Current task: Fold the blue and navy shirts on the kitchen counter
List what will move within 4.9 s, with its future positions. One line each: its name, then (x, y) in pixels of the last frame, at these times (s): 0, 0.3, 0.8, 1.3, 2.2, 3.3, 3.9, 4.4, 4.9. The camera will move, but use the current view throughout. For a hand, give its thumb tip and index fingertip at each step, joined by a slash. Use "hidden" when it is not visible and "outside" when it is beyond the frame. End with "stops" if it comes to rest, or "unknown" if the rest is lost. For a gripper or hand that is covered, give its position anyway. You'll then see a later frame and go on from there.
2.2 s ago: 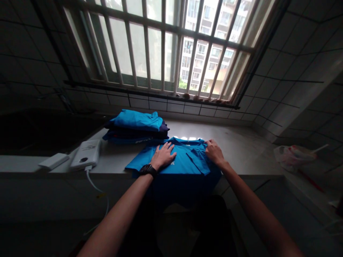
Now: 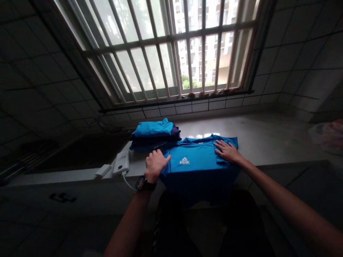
blue T-shirt with white print: (196, 168) (194, 168) (194, 168) (198, 168) (205, 169) (203, 169) (203, 165) (204, 165) (200, 163)
left hand: (171, 155)/(163, 155) (152, 159)/(152, 160) (152, 164)/(147, 162) unknown
right hand: (215, 150)/(212, 143) (215, 150)/(212, 143) (215, 150)/(212, 143) (215, 150)/(212, 144) (214, 150)/(212, 144) (215, 150)/(212, 143) (218, 151)/(213, 146) (221, 146)/(215, 143) (219, 136)/(217, 136)

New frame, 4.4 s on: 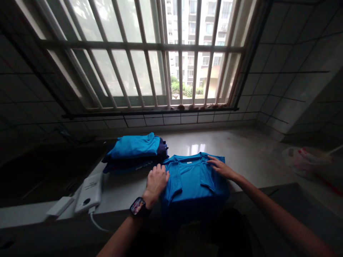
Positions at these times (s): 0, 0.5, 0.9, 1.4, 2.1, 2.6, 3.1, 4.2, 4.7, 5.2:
blue T-shirt with white print: (193, 187) (189, 187) (188, 166) (193, 183) (192, 183) (194, 179) (196, 173) (198, 171) (195, 168) (196, 173)
left hand: (167, 171)/(165, 168) (161, 155)/(165, 153) (152, 138)/(154, 136) (167, 183)/(174, 175) (154, 196)/(164, 189) (173, 185)/(176, 175) (177, 170)/(178, 162) (179, 186)/(180, 175) (195, 194)/(191, 179) (169, 200)/(178, 186)
right hand: (210, 166)/(204, 161) (208, 155)/(207, 155) (221, 137)/(220, 134) (221, 178)/(213, 172) (237, 189)/(225, 178) (217, 181)/(213, 171) (214, 165)/(212, 158) (214, 182)/(213, 172) (217, 161)/(209, 157) (217, 202)/(204, 187)

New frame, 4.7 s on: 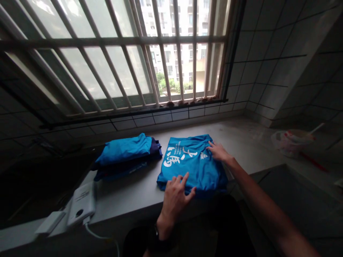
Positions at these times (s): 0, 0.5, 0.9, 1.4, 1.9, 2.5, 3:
blue T-shirt with white print: (190, 164) (192, 170) (190, 178) (188, 164) (185, 170) (184, 182) (187, 167)
left hand: (191, 190)/(187, 176) (167, 200)/(175, 185) (152, 197)/(163, 186) (174, 176)/(174, 167) (186, 197)/(183, 185) (162, 200)/(170, 187) (178, 166)/(172, 162)
right hand: (211, 155)/(203, 152) (214, 195)/(201, 182) (227, 186)/(215, 176) (198, 177)/(195, 168) (205, 167)/(195, 163) (197, 196)/(190, 194) (198, 165)/(196, 162)

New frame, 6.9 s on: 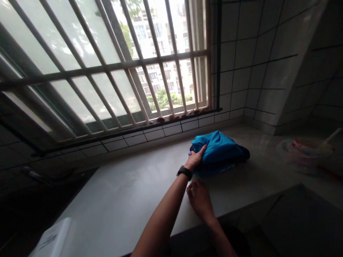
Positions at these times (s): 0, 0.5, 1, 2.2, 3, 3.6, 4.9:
stack of folded blue and navy shirts: (220, 156) (219, 164) stops
left hand: (203, 148)/(193, 149) (185, 181)/(182, 185) (161, 212)/(162, 211) (159, 213)/(162, 212) (159, 213)/(162, 211) (159, 211)/(162, 210) (162, 212)/(163, 212)
right hand: (190, 188)/(188, 190) (191, 187)/(188, 190) (191, 185)/(189, 189) (192, 185)/(189, 188) (191, 187)/(188, 189) (206, 151)/(215, 147) (188, 152)/(194, 142)

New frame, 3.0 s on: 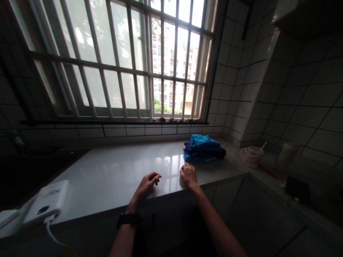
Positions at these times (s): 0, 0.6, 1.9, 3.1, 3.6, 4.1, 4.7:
blue T-shirt with white print: (203, 141) (202, 141) (203, 141) (204, 141) (184, 137) (163, 164) (169, 181)
left hand: (161, 176)/(160, 179) (160, 176)/(160, 179) (162, 177)/(161, 181) (162, 177)/(161, 181) (161, 174)/(161, 173) (156, 172)/(157, 173) (165, 187)/(166, 174)
right hand: (182, 169)/(179, 171) (196, 145)/(202, 145) (183, 145)/(187, 140) (210, 138)/(210, 138) (191, 113)/(189, 115) (174, 118)/(171, 121) (170, 165)/(169, 164)

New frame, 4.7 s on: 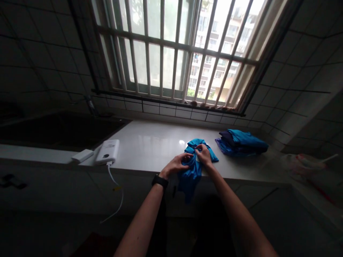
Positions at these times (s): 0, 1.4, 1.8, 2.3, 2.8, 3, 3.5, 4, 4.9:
blue T-shirt with white print: (194, 163) (190, 163) (188, 164) (189, 166) (193, 173) (194, 177) (192, 171) (192, 166) (197, 165)
left hand: (190, 167)/(192, 156) (187, 156)/(185, 151) (179, 157)/(176, 140) (181, 160)/(180, 147) (184, 157)/(181, 152) (183, 154)/(180, 152) (188, 162)/(187, 158) (180, 152)/(177, 145) (192, 173)/(192, 160)
right hand: (196, 149)/(195, 148) (197, 152)/(194, 152) (198, 152)/(196, 157) (191, 154)/(189, 153) (194, 164)/(189, 158) (194, 164)/(192, 163) (201, 149)/(200, 148) (198, 145)/(196, 145) (203, 150)/(204, 147)

